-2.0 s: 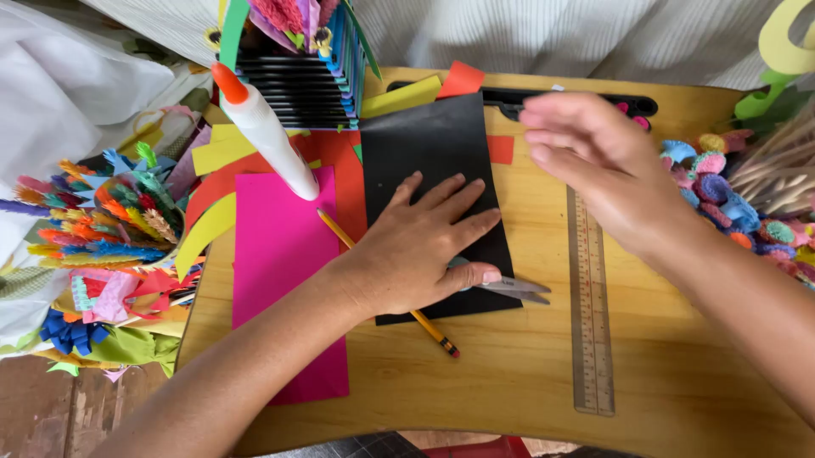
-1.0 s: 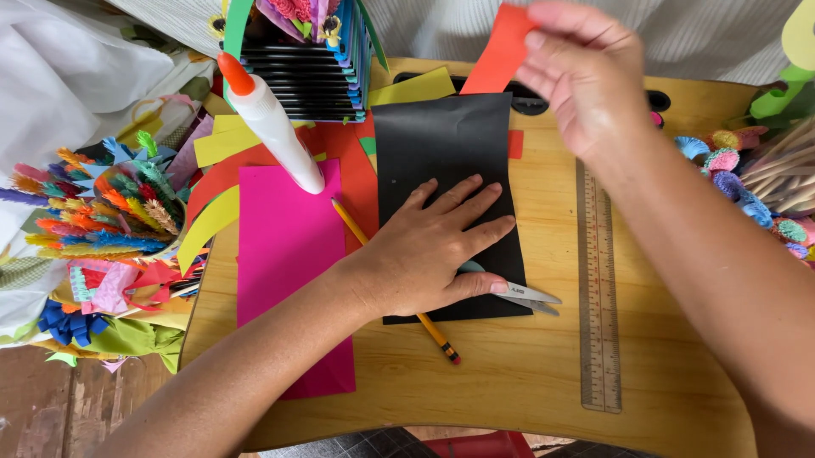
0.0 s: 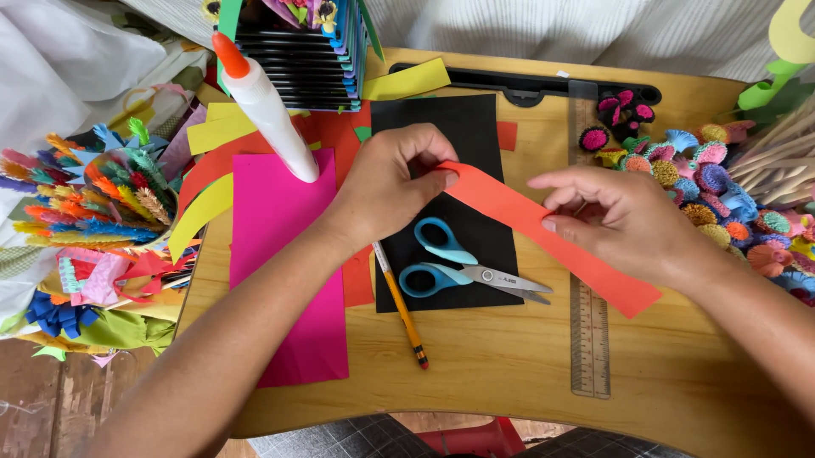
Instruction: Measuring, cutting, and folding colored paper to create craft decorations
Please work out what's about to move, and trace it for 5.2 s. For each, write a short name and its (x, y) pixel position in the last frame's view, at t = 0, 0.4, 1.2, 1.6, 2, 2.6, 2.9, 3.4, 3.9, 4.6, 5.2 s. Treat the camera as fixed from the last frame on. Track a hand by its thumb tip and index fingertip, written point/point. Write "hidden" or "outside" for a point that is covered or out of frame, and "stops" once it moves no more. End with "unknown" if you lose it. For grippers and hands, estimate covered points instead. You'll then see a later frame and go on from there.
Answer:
orange paper strip: (541, 229) (528, 228) (531, 212) (530, 208) (493, 192) (487, 192) (488, 191) (479, 191) stops
left hand: (452, 173)/(451, 176) (469, 196)/(480, 170) (467, 175)/(478, 181) (470, 174)/(482, 177) (470, 176)/(481, 175) (425, 158)/(447, 167) (418, 149)/(434, 160) (403, 156)/(415, 168) (409, 150)/(415, 168) (419, 165)/(413, 180) (418, 169)/(411, 185)
right hand: (550, 225)/(529, 187) (522, 216)/(502, 197) (554, 221)/(535, 194) (560, 219)/(553, 182) (500, 201)/(495, 177) (514, 201)/(505, 189) (521, 204)/(509, 196) (526, 204)/(498, 199) (524, 210)/(494, 203) stops

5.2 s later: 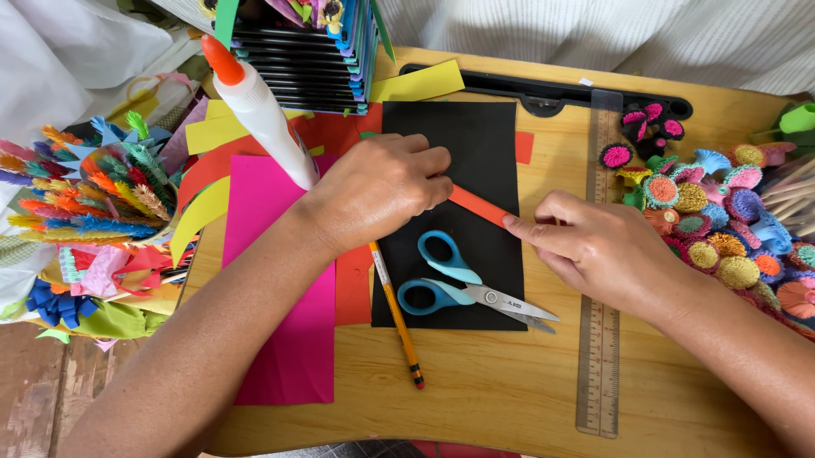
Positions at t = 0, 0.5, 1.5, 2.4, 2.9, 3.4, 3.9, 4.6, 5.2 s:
orange paper strip: (488, 210) (488, 212) (493, 211) (493, 214) (559, 298) (557, 293) (565, 293) (554, 293) (549, 292)
left hand: (428, 181)/(420, 198) (433, 180)/(420, 198) (442, 171)/(429, 188) (428, 187)/(450, 166) (488, 170)/(505, 177) (476, 140)/(485, 169) (489, 172)/(476, 191) (492, 188)/(476, 187) (478, 161)/(470, 188)
right hand: (537, 235)/(506, 225) (539, 233)/(505, 226) (537, 238)/(507, 228) (537, 235)/(508, 225) (526, 214)/(514, 176) (487, 201)/(491, 152) (490, 199)/(488, 152) (493, 202)/(494, 152) (485, 211)/(500, 188)

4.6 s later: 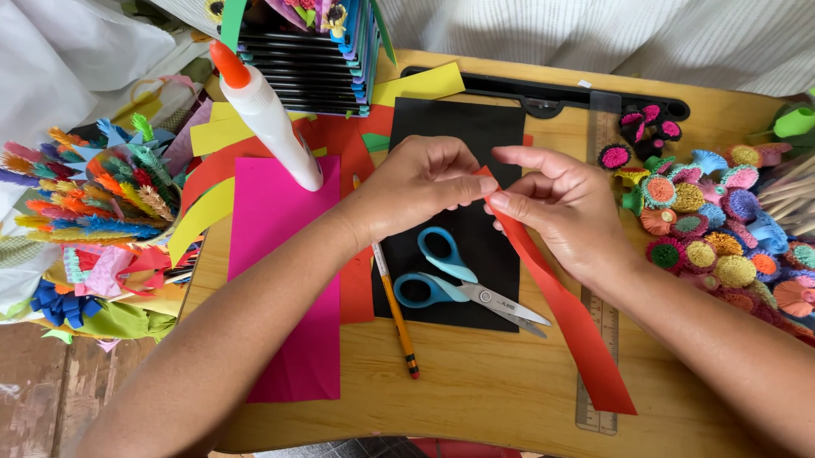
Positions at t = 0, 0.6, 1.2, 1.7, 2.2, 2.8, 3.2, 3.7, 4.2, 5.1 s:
orange paper strip: (555, 291) (551, 291) (552, 294) (558, 300) (560, 295) (550, 290) (544, 287) (535, 269) (528, 266) (521, 256)
left hand: (494, 187)/(478, 187) (481, 161)/(472, 188) (478, 170)/(481, 186) (483, 172)/(486, 189) (479, 153)/(481, 185) (474, 167)/(480, 180) (472, 163)/(478, 177) (462, 151)/(468, 165) (461, 147)/(466, 160) (464, 138)/(464, 152)
right hand: (495, 202)/(496, 153) (488, 210)/(502, 187) (484, 216)/(502, 196) (488, 197)/(505, 183) (489, 198)/(512, 180) (487, 200)/(504, 170) (488, 202)/(505, 173) (488, 203)/(492, 189) (491, 216)/(491, 193) (490, 223)/(491, 190)

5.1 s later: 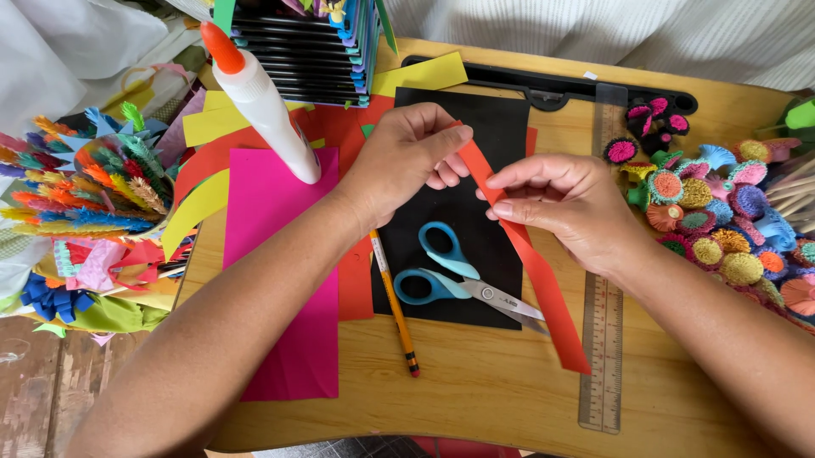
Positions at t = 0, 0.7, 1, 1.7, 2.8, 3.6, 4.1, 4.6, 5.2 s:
orange paper strip: (525, 251) (521, 246) (516, 232) (509, 220) (504, 209) (498, 194) (487, 181) (506, 181) (507, 190)
left hand: (467, 129)/(467, 144) (461, 125)/(462, 138) (478, 140)/(489, 81) (476, 125)/(501, 128) (488, 166)/(494, 120) (486, 157)/(491, 106) (475, 147)/(475, 93) (489, 150)/(481, 100) (495, 155)/(488, 104)
right hand: (493, 217)/(495, 183) (493, 217)/(490, 180) (501, 202)/(498, 167) (503, 203)/(496, 173) (499, 198)/(492, 159) (502, 192)/(529, 183) (486, 215)/(498, 154) (525, 192)/(506, 142) (506, 185)/(511, 171)

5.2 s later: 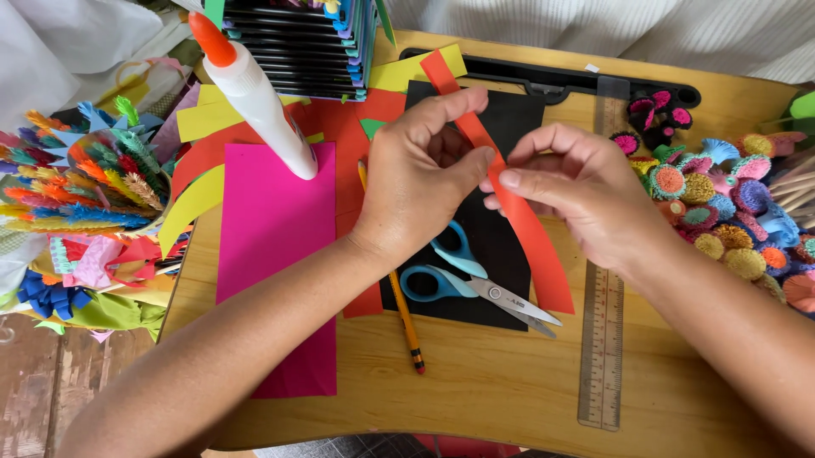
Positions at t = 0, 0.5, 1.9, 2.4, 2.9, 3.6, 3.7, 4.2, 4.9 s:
orange paper strip: (506, 186) (502, 183) (489, 163) (487, 155) (485, 152) (477, 144) (483, 150) (476, 144) (478, 142)
left hand: (493, 150)/(486, 99) (487, 149)/(485, 99) (494, 152)/(494, 107) (491, 154)/(488, 98) (490, 152)/(488, 95) (493, 156)/(488, 83) (498, 164)/(491, 84) (488, 157)/(477, 76) (489, 157)/(464, 62)
right hand: (505, 181)/(509, 166) (506, 186)/(527, 175) (503, 185)/(498, 167) (502, 191)/(517, 174) (502, 192)/(529, 177) stops

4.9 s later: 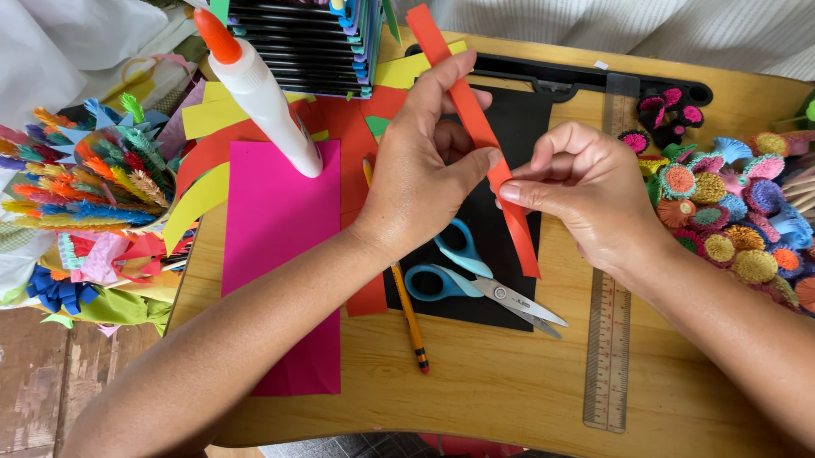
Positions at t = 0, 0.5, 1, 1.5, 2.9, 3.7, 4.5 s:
orange paper strip: (484, 140) (477, 131) (471, 126) (474, 124) (459, 116) (511, 87) (555, 73)
left hand: (495, 155)/(470, 58) (493, 169)/(476, 57) (485, 162)/(466, 51) (492, 170)/(473, 57) (480, 153)/(450, 48) (491, 135)/(442, 41) (514, 176)/(518, 189)
right hand: (509, 191)/(537, 170) (507, 190)/(527, 171) (505, 192)/(526, 171) (508, 191)/(525, 170) (503, 210)/(494, 179) (518, 183)/(522, 141) (528, 167)/(544, 119)

